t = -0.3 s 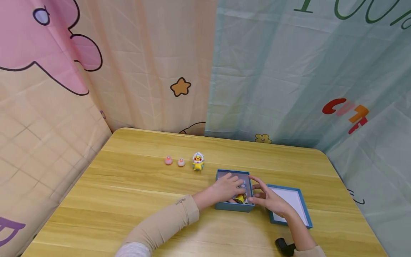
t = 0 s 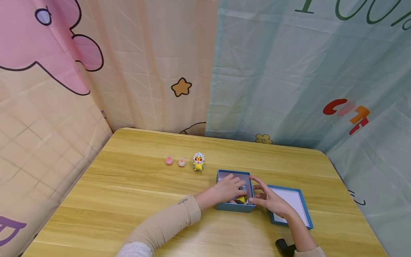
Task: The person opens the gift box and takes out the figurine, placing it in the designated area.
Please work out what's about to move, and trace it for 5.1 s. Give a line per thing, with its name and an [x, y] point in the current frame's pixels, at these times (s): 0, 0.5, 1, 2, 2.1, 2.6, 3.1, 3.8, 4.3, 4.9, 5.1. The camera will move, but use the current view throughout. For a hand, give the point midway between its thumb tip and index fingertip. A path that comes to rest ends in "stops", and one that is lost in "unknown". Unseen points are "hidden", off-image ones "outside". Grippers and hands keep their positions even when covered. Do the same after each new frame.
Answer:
yellow and black minion figurine: [241, 199] [242, 199] [241, 195] [229, 176] [225, 173] [203, 167] [180, 161] [154, 162] [152, 162] [155, 159] [156, 160]
left hand: [242, 201] [242, 201] [242, 197] [229, 177] [225, 175] [203, 167] [178, 162] [152, 161] [150, 162] [153, 160] [153, 159]

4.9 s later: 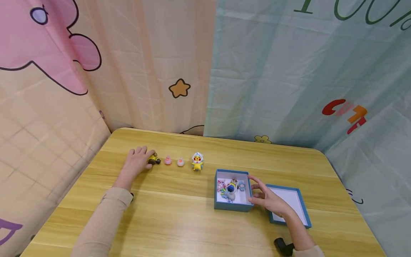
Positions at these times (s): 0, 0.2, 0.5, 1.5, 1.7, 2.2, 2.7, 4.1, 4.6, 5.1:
left hand: [151, 160] [152, 159] [152, 159] [154, 154] [161, 152] [189, 158] [216, 171] [244, 188] stops

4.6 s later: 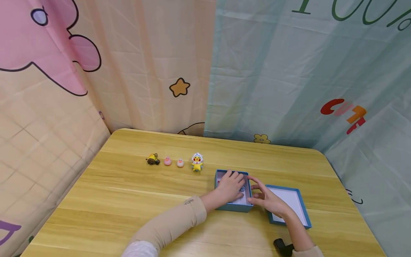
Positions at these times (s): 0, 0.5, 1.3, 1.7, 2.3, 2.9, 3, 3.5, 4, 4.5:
small pale blue figurine: hidden [241, 191] [242, 190] [242, 190] [243, 190] [234, 184] [230, 182] [211, 178] [196, 181] [196, 183]
left hand: [244, 190] [245, 190] [244, 190] [243, 190] [244, 190] [234, 185] [231, 183] [211, 179] [196, 180] [196, 183]

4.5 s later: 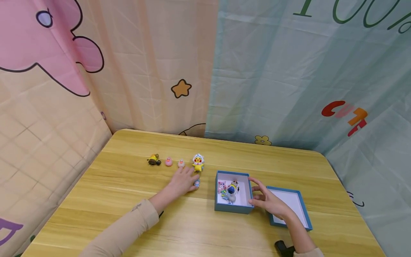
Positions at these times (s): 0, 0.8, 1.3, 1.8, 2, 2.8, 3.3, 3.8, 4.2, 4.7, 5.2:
left hand: [197, 183] [196, 183] [206, 179] [224, 181] [230, 183] [238, 190] stops

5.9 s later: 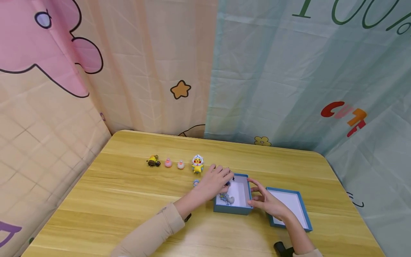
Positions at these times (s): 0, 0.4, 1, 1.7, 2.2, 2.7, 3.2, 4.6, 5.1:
blue, white and yellow figurine: [229, 181] [213, 178] [190, 180] [181, 184] stops
left hand: [231, 182] [214, 179] [190, 181] [181, 184] [182, 183] [181, 183] [182, 182] [229, 191] [233, 199]

